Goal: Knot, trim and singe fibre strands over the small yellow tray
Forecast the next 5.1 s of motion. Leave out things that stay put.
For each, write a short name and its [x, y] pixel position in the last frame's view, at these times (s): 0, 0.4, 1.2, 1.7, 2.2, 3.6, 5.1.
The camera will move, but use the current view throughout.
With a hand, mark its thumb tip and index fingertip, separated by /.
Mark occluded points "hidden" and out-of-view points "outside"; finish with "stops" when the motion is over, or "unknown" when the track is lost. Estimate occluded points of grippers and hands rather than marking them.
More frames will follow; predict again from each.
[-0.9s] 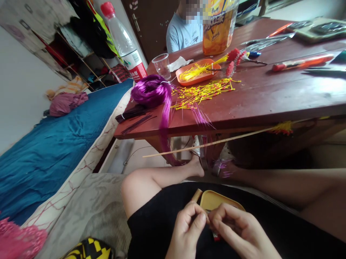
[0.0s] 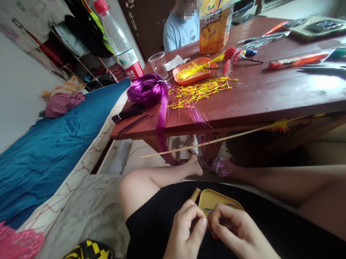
thin dark thread-wrapped wire: [207, 217] [207, 217] [207, 216] [201, 213] [201, 214] [211, 218] [207, 212]
left hand: [200, 214]/[200, 230] [201, 214]/[200, 230] [199, 213]/[199, 229] [194, 207]/[196, 224] [193, 205]/[194, 224] [204, 216]/[208, 232] [196, 210]/[200, 219]
right hand: [203, 219]/[212, 232] [201, 221]/[212, 232] [199, 217]/[208, 232] [203, 218]/[202, 220] [212, 200]/[213, 200] [211, 197]/[218, 200] [210, 216]/[206, 210]

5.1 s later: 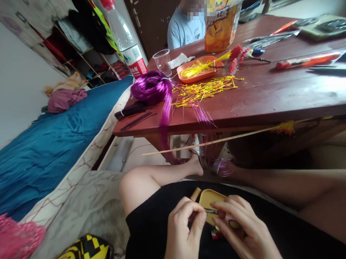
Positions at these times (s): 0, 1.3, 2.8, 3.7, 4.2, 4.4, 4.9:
red cigarette lighter: [219, 235] [219, 235] [219, 235] [219, 235] [224, 222] [235, 206] [221, 210]
thin dark thread-wrapped wire: [209, 212] [210, 218] [210, 220] [197, 206] [204, 213] [207, 216] [207, 212]
left hand: [198, 209]/[201, 218] [201, 216]/[203, 219] [202, 218]/[203, 226] [188, 206]/[192, 213] [196, 211]/[195, 225] [199, 212]/[198, 228] [186, 204]/[189, 229]
right hand: [211, 216]/[208, 210] [213, 220]/[210, 223] [212, 223]/[212, 223] [224, 226]/[216, 232] [223, 227]/[211, 216] [226, 207]/[218, 211] [214, 195]/[209, 208]

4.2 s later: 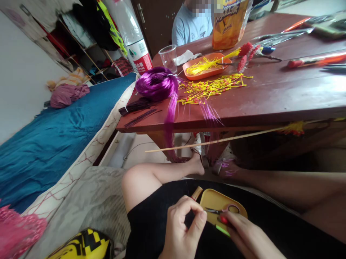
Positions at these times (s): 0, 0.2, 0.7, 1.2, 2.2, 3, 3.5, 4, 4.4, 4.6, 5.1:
red cigarette lighter: [224, 221] [236, 205] [222, 208] [224, 204] [215, 236] [215, 234] [214, 233] [216, 229] [218, 207] stops
thin dark thread-wrapped wire: [205, 211] [209, 214] [209, 210] [203, 211] [193, 224] [195, 221] [195, 221] [196, 220] [203, 216] [204, 212] [206, 211]
left hand: [199, 209]/[197, 223] [202, 209]/[199, 226] [189, 202]/[190, 226] [182, 195]/[187, 216] [174, 189]/[177, 209] [177, 188]/[178, 207] [176, 186]/[178, 206] [175, 185]/[178, 206] [180, 189]/[183, 211] [183, 191]/[186, 212] [184, 192]/[189, 213]
right hand: [223, 226]/[211, 215] [227, 206]/[218, 210] [216, 193]/[209, 206] [216, 193]/[208, 208] [198, 228]/[192, 233] [194, 231]/[192, 232] [193, 225]/[193, 234] [195, 228]/[195, 227] [213, 188]/[213, 213] [214, 184]/[213, 209] [214, 187]/[208, 204]

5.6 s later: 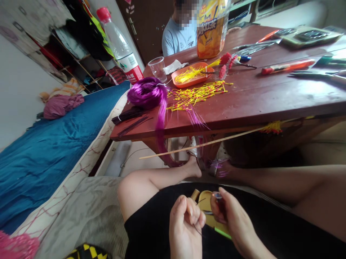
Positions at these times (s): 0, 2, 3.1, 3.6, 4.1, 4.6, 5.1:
thin dark thread-wrapped wire: [198, 214] [190, 226] [194, 225] [202, 220] [222, 221] [222, 221] [204, 226]
left hand: [177, 194]/[182, 216] [179, 199]/[182, 223] [181, 201]/[183, 226] [194, 205]/[195, 225] [216, 216]/[216, 235] [218, 219]/[212, 237] [187, 199]/[199, 227]

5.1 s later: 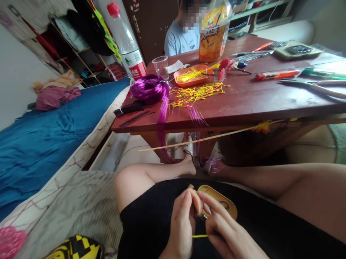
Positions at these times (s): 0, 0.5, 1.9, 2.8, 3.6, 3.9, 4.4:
thin dark thread-wrapped wire: [196, 212] [213, 201] [213, 196] [214, 198] [218, 214] [211, 211] [209, 200]
yellow stamen strand: [200, 236] [216, 208] [217, 201] [216, 200] [225, 217] [213, 221] [209, 199]
left hand: [182, 188]/[192, 212] [204, 204]/[206, 209] [212, 206]/[208, 214] [210, 205]/[208, 211] [209, 229]/[215, 229] [206, 220]/[209, 220] [203, 207]/[205, 213]
right hand: [207, 229]/[205, 239] [224, 202]/[218, 208] [214, 201]/[216, 210] [222, 203]/[220, 199] [233, 246]/[216, 244] [227, 229]/[206, 227] [201, 197]/[205, 207]

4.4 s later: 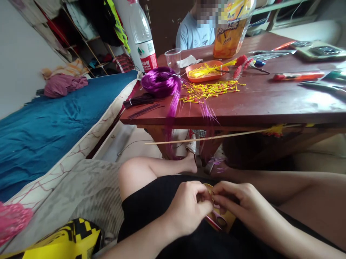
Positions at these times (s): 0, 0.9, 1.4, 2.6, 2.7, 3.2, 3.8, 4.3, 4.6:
thin dark thread-wrapped wire: [211, 197] [211, 187] [209, 184] [213, 186] [210, 181] [215, 192] [217, 182] [216, 197] [217, 190]
yellow stamen strand: [211, 196] [211, 187] [209, 184] [210, 184] [210, 183] hidden hidden hidden [214, 185]
left hand: [205, 203]/[207, 209] [206, 190]/[202, 191] [207, 190]/[208, 197] [209, 192]/[206, 194] [204, 189]/[208, 196] [211, 193]/[205, 194] [206, 196]/[213, 202] [212, 194]/[208, 197] [202, 190]/[208, 200]
right hand: [204, 194]/[207, 203] [212, 198]/[208, 205] [207, 183]/[204, 191] [214, 191]/[205, 194] [206, 178]/[206, 187] [221, 206]/[208, 206] [203, 173]/[208, 184] [221, 194]/[207, 200] [204, 181]/[210, 189]

